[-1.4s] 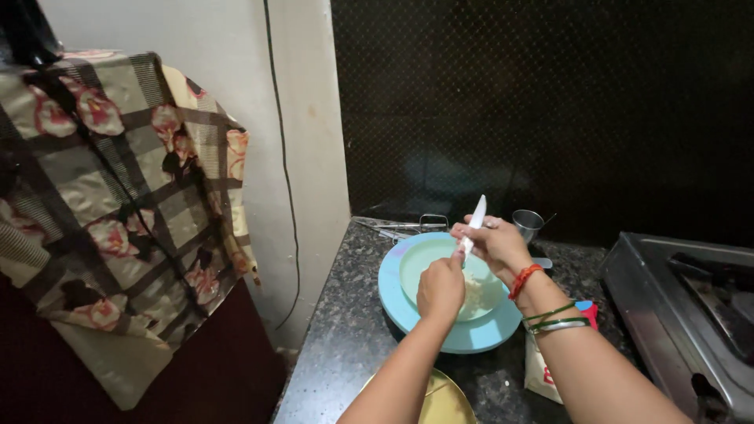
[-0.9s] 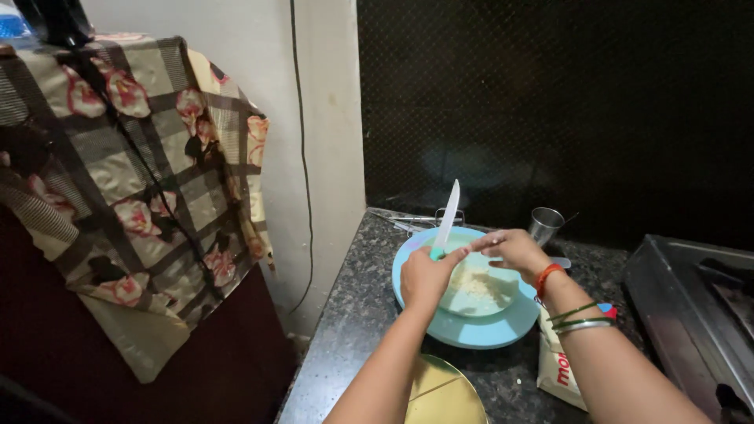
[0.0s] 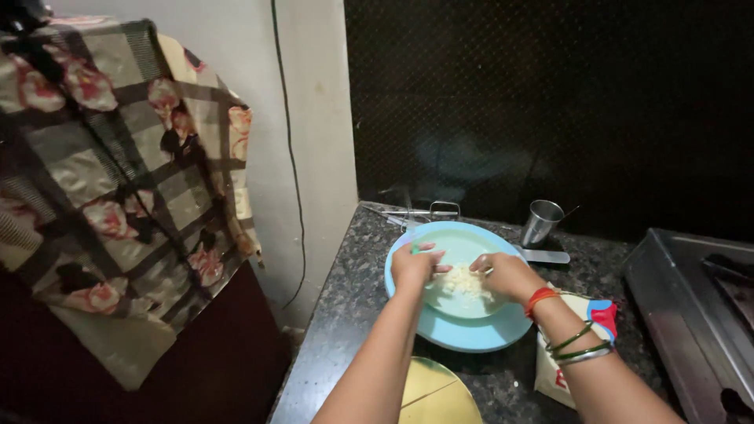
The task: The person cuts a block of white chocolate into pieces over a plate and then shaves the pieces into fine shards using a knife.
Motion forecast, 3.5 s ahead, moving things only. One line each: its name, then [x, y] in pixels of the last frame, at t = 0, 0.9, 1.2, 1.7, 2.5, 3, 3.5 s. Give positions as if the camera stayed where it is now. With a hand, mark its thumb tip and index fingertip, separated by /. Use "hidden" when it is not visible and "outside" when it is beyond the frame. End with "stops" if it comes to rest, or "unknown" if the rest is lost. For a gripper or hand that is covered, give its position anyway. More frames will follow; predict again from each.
knife with teal handle: [411, 231] [398, 232] [402, 234] [410, 232] [430, 228] [447, 229] [482, 206]
left hand: [441, 253]/[434, 246] [419, 256]/[417, 250] [420, 261]/[420, 252] [426, 261]/[424, 254] [448, 247]/[448, 248] [463, 262]/[458, 258] [474, 275]/[465, 277]
right hand: [484, 282]/[473, 268] [452, 264]/[449, 241] [452, 274]/[447, 268] [462, 279]/[443, 255] [464, 234]/[455, 228] [450, 236]/[447, 242] [480, 195]/[475, 195]

